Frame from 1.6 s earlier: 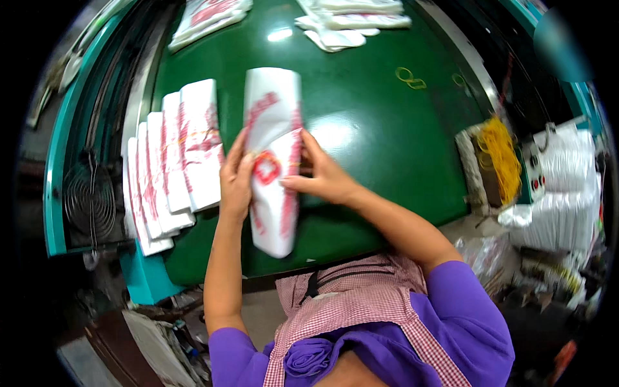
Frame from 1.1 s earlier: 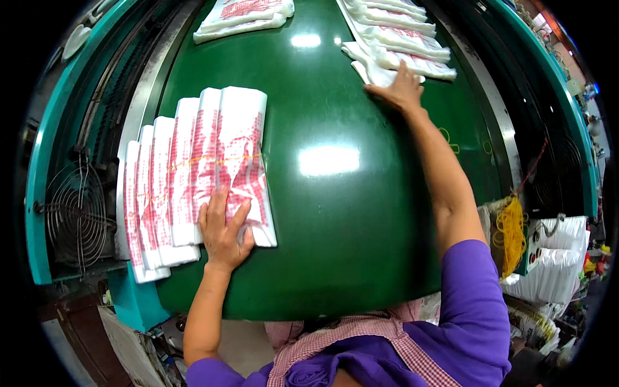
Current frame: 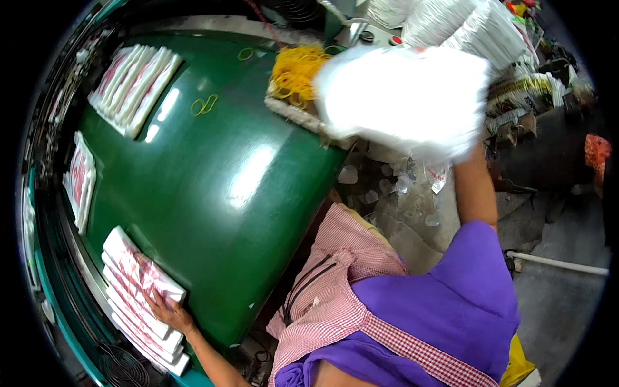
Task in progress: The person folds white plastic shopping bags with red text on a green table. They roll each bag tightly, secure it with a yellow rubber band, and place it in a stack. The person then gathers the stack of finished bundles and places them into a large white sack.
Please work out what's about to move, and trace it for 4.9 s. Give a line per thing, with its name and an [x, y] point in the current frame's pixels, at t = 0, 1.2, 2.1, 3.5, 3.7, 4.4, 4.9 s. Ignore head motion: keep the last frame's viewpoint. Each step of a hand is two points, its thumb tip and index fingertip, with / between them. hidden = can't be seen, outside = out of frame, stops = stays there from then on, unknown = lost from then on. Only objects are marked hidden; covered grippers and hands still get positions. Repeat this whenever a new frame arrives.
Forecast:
white bag bundle with red print: hidden hidden hidden [131, 117] [168, 151] [109, 161] [127, 161]
pile of white bags with red print: [135, 87] [135, 87] [127, 97] [157, 199] [179, 246] [103, 130] [164, 140]
left hand: [166, 297]/[153, 288] [148, 339]/[162, 347] [165, 274]/[155, 266] [210, 238]/[212, 239] [228, 278]/[220, 266] [81, 152]/[79, 152] [163, 215]/[144, 190]
right hand: [440, 74]/[419, 58] [328, 187]/[317, 176] [165, 102]/[144, 90] [155, 133]/[150, 134] [201, 208]/[194, 205] [97, 150]/[99, 144] [232, 79]/[242, 59]

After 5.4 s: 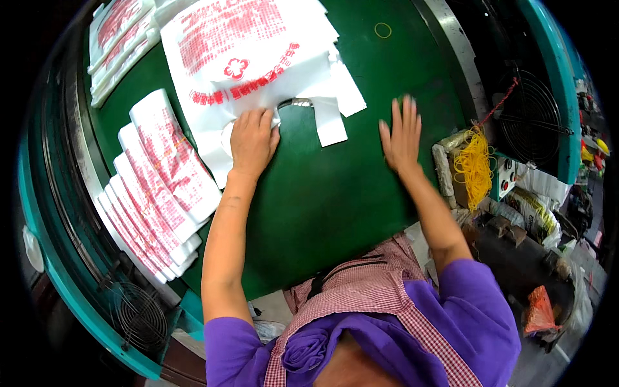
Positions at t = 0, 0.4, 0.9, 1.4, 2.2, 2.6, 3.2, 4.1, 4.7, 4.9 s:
white bag bundle with red print: [244, 58] [286, 152] [311, 192] [310, 186] [307, 186] [319, 193] [324, 221] [332, 240] [319, 233] [295, 231]
yellow rubber band: hidden hidden [417, 137] [417, 137] [417, 137] [417, 137] [417, 137] [402, 144] [389, 253] [336, 292]
left hand: [275, 130]/[272, 111] [324, 216]/[326, 205] [299, 272]/[300, 255] [319, 212]/[315, 205] [323, 225]/[320, 212] [313, 235]/[317, 227] [309, 239]/[314, 231] [329, 246]/[319, 235] [313, 251]/[308, 227] [285, 233]/[272, 219]
right hand: [382, 124]/[397, 101] [371, 80]/[371, 60] [390, 216]/[374, 210] [354, 213]/[347, 200] [343, 215]/[334, 194] [382, 181]/[363, 176] [377, 214]/[359, 211] [388, 128]/[393, 122] [405, 206]/[398, 224] [362, 288]/[361, 281]

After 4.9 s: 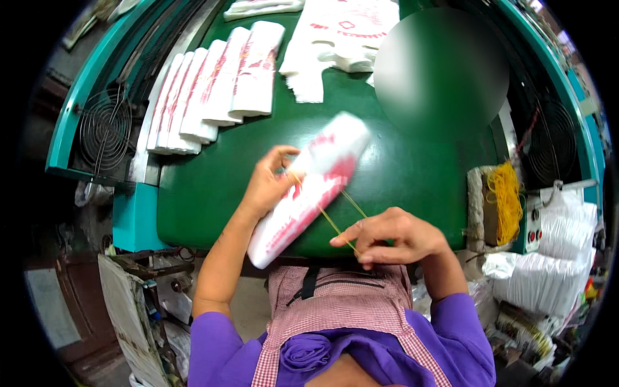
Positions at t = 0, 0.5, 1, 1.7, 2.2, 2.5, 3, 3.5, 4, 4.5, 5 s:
white bag bundle with red print: [309, 189] [272, 77] [268, 72] stops
white bag bundle with red print: [343, 24] [343, 24] [348, 64] [356, 185] [363, 192] [354, 142] [360, 151] [365, 156] [367, 149] [365, 153] [355, 209]
left hand: [301, 175]/[298, 155] [266, 129]/[266, 105] [255, 129]/[253, 108] [310, 165]/[299, 146] [301, 177]/[289, 161] [292, 153]/[272, 122] [268, 248]/[283, 232] [338, 188]/[340, 177] [345, 200]/[351, 188] [335, 198]/[350, 184] [315, 229]/[326, 218]
right hand: [364, 261]/[364, 256] [293, 72]/[302, 46] [389, 134]/[384, 126] [393, 201]/[408, 162] [436, 146]/[430, 128] [415, 151]/[421, 128] [409, 233]/[401, 225] [372, 188]/[374, 174] [386, 196]/[381, 172] [375, 249]/[377, 222] [403, 236]/[385, 223]

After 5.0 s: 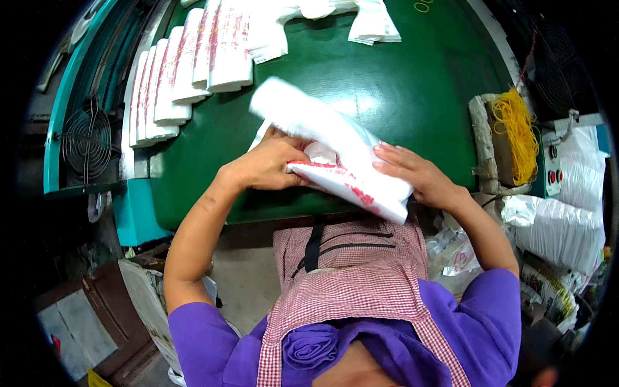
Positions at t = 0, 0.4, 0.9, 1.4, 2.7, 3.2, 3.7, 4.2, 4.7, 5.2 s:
white bag bundle with red print: [334, 155] [348, 141] [364, 153] [327, 157] [234, 35] stops
white bag bundle with red print: [314, 10] [314, 10] [314, 10] [314, 10] outside [320, 74] [332, 90] [335, 96] [330, 84] [345, 105]
left hand: [299, 185]/[309, 171] [310, 153]/[323, 145] [331, 146]/[328, 117] [300, 178]/[300, 156] [264, 76]/[258, 57] [272, 148]/[281, 122] [290, 169]/[292, 159] [330, 189]/[354, 169] [327, 118]/[330, 88] [313, 150]/[325, 141]
right hand: [402, 180]/[375, 166] [416, 174]/[397, 147] [403, 145]/[406, 135] [391, 92]/[393, 90] [334, 23]/[329, 9] [373, 175]/[361, 145] [426, 175]/[412, 163] [353, 144]/[351, 125] [357, 139]/[354, 97] [422, 97]/[402, 89]

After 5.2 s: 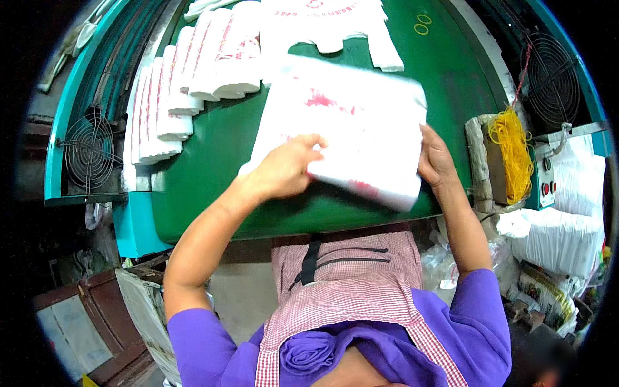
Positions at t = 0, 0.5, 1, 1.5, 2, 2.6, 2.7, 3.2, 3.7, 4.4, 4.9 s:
white bag bundle with red print: [343, 131] [349, 137] [348, 158] [340, 176] [338, 105] [273, 157] [268, 161] [182, 95] stops
white bag bundle with red print: [324, 17] [324, 17] [324, 17] [324, 17] [324, 17] [324, 17] [324, 17] [326, 15] [337, 100] [347, 108] [340, 104]
yellow rubber band: [421, 29] [421, 29] [421, 29] [431, 49] [392, 55] [237, 116] [259, 133] hidden hidden hidden hidden
left hand: [311, 173]/[324, 164] [331, 129]/[339, 120] [320, 141]/[316, 130] [334, 190]/[330, 169] [299, 104]/[314, 87] [262, 156]/[268, 122] [256, 158]/[260, 126] [166, 85]/[160, 69] [277, 218]/[302, 190] [338, 162]/[350, 138] [341, 120]/[334, 110]
right hand: [418, 122]/[399, 113] [404, 169]/[383, 159] [390, 145]/[398, 140] [431, 53]/[436, 56] [383, 76]/[377, 63] [315, 188]/[290, 180] [337, 179]/[315, 173] [345, 55]/[347, 45] [406, 204]/[398, 152] [363, 152]/[367, 139] [368, 154]/[366, 117]

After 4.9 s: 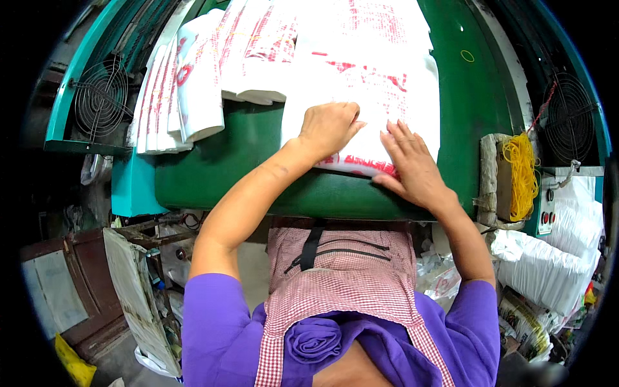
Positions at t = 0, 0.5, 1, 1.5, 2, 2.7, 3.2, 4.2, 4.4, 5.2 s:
white bag bundle with red print: [363, 116] [366, 133] [367, 162] [366, 175] [373, 190] [284, 137] [308, 140] [186, 117] stops
white bag bundle with red print: [360, 24] [360, 24] [360, 24] [360, 24] [360, 24] [360, 24] [360, 24] [363, 141] [363, 140] [364, 146]
yellow rubber band: [467, 56] [467, 56] [467, 56] [467, 56] [464, 60] [456, 55] [395, 150] hidden hidden hidden
left hand: [361, 133]/[355, 121] [330, 174]/[343, 163] [336, 164]/[354, 158] [336, 176]/[343, 160] [361, 206]/[358, 182] [273, 147]/[286, 128] [294, 146]/[316, 141] [293, 240]/[315, 225] [280, 223]/[296, 216] [343, 229]/[367, 213]
right hand: [384, 170]/[386, 135] [437, 169]/[417, 158] [422, 190]/[402, 181] [412, 197]/[416, 183] [456, 62]/[463, 62] [451, 53]/[454, 55] [421, 117]/[408, 84] [389, 245]/[388, 212] [421, 246]/[413, 218] [379, 197]/[381, 182]

